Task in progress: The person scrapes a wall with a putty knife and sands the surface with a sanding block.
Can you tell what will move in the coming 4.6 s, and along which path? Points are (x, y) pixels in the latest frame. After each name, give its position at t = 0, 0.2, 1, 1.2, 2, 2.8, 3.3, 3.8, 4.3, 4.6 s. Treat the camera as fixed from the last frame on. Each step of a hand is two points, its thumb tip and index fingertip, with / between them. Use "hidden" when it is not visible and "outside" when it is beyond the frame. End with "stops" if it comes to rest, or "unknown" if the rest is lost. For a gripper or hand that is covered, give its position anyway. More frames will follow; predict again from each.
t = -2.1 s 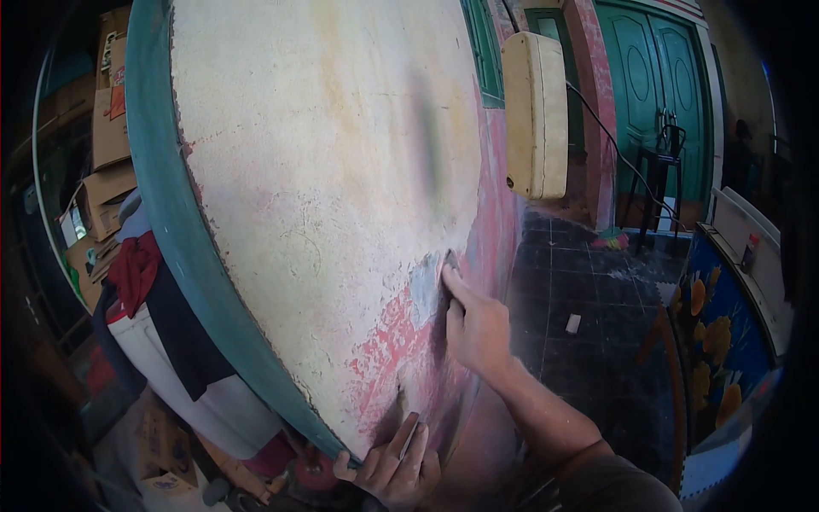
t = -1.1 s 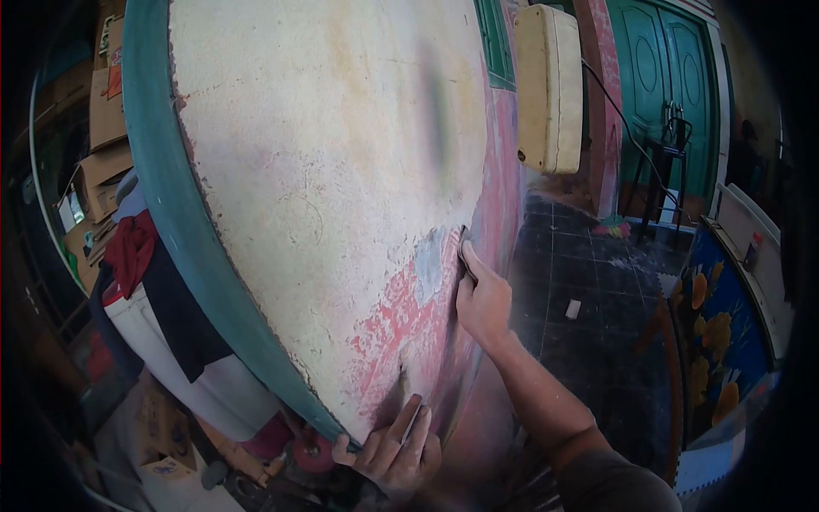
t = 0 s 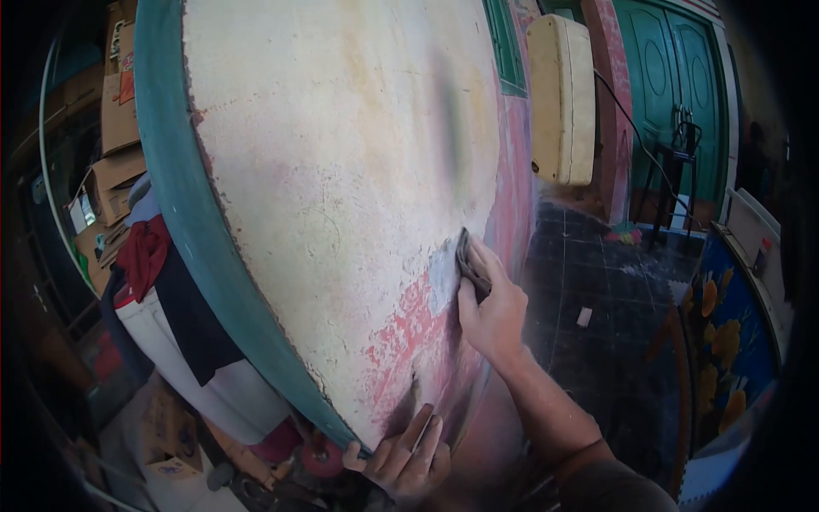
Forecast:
folded grey sandpaper: (468, 259) (474, 245) (477, 254) (462, 253) (462, 276) (459, 255) (475, 249) (482, 298) (469, 273) (478, 263)
right hand: (471, 282)/(473, 245) (481, 276)/(474, 243) (481, 284)/(477, 255) (469, 293)/(460, 261) (471, 309)/(462, 284) (469, 294)/(457, 266) (477, 293)/(474, 259) (485, 334)/(480, 305) (477, 312)/(467, 282) (479, 303)/(473, 272)

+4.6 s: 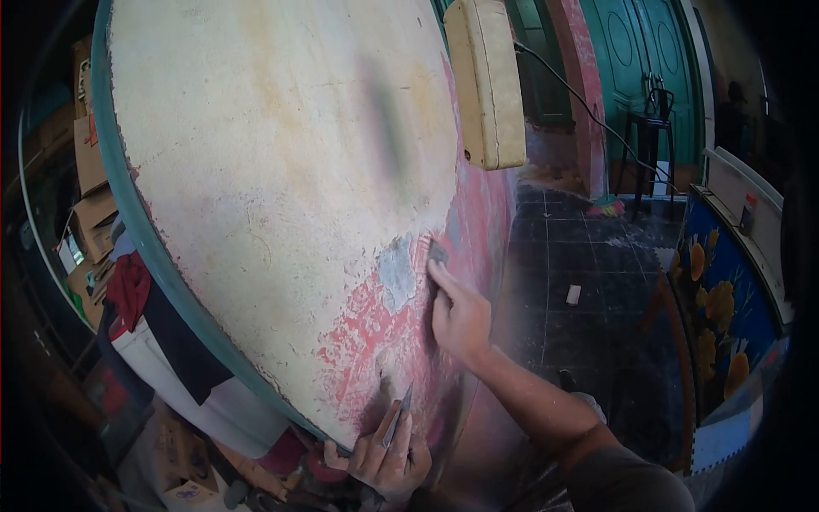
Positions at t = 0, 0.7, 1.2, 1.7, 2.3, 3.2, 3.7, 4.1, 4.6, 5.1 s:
folded grey sandpaper: (436, 256) (463, 298) (448, 256) (414, 229) (445, 249) (381, 254) (435, 253) (437, 214) (427, 217) (434, 212)
putty knife: (398, 417) (396, 427) (398, 425) (398, 429) (398, 430) (392, 437) (385, 435) (387, 440) (393, 443) (405, 433)
left hand: (404, 427)/(406, 410) (403, 432)/(406, 412) (407, 435)/(409, 413) (409, 432)/(411, 412) (409, 435)/(412, 416) (397, 443)/(397, 428) (400, 458)/(389, 435) (402, 450)/(394, 427) (404, 439)/(399, 417) (409, 447)/(409, 425)
right hand: (444, 296)/(432, 266) (465, 305)/(459, 287) (454, 277)/(444, 249) (431, 269)/(416, 231) (447, 279)/(440, 244) (390, 307)/(377, 252) (439, 289)/(436, 248) (448, 246)/(433, 206) (444, 247)/(426, 207) (447, 245)/(434, 205)

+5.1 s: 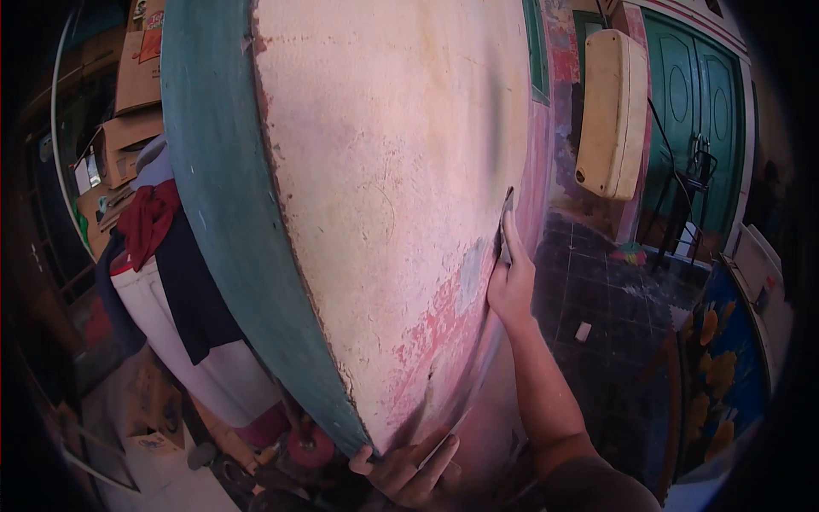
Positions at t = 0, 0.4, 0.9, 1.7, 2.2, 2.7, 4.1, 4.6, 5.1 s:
folded grey sandpaper: (505, 220) (509, 225) (515, 238) (510, 239) (500, 229) (505, 224) (499, 227) (491, 231) (503, 216)
right hand: (510, 257)/(508, 214) (510, 252)/(511, 221) (510, 248)/(515, 225) (510, 268)/(507, 234) (508, 263)/(498, 220) (513, 259)/(505, 217) (505, 264)/(502, 223) (509, 264)/(498, 226) (511, 256)/(504, 216)

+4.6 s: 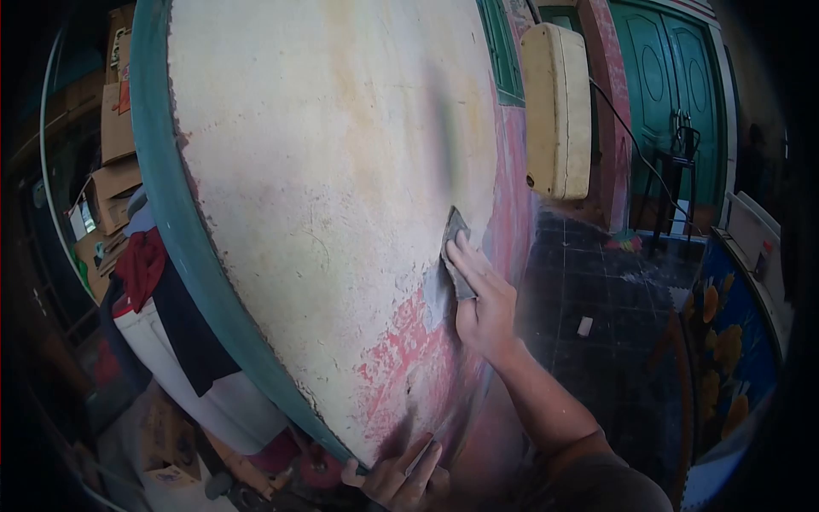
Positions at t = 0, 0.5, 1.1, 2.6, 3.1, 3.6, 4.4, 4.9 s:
folded grey sandpaper: (456, 246) (468, 229) (469, 237) (484, 252) (455, 250) (459, 240) (460, 255) (485, 248)
right hand: (478, 276)/(461, 239) (482, 267)/(469, 229) (472, 273)/(470, 237) (484, 275)/(484, 245) (462, 280)/(458, 244) (467, 280)/(460, 240) (468, 285)/(461, 246) (485, 272)/(481, 240)

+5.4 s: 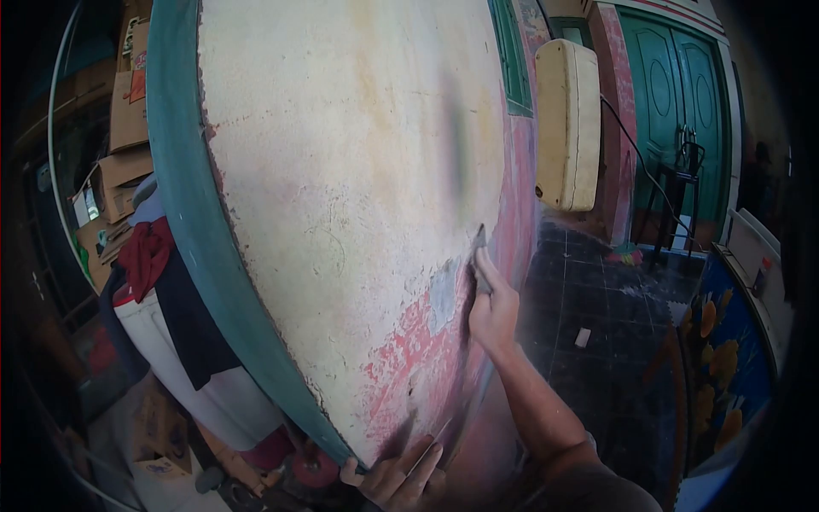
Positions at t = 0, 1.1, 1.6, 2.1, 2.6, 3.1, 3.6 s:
folded grey sandpaper: (479, 253) (486, 254) (461, 252) (441, 271) (448, 269) (475, 252) (469, 251)
right hand: (482, 289)/(477, 252) (487, 285)/(482, 252) (458, 297)/(459, 256) (446, 317)/(443, 273) (453, 310)/(454, 263) (451, 315)/(449, 269) (471, 291)/(470, 253)

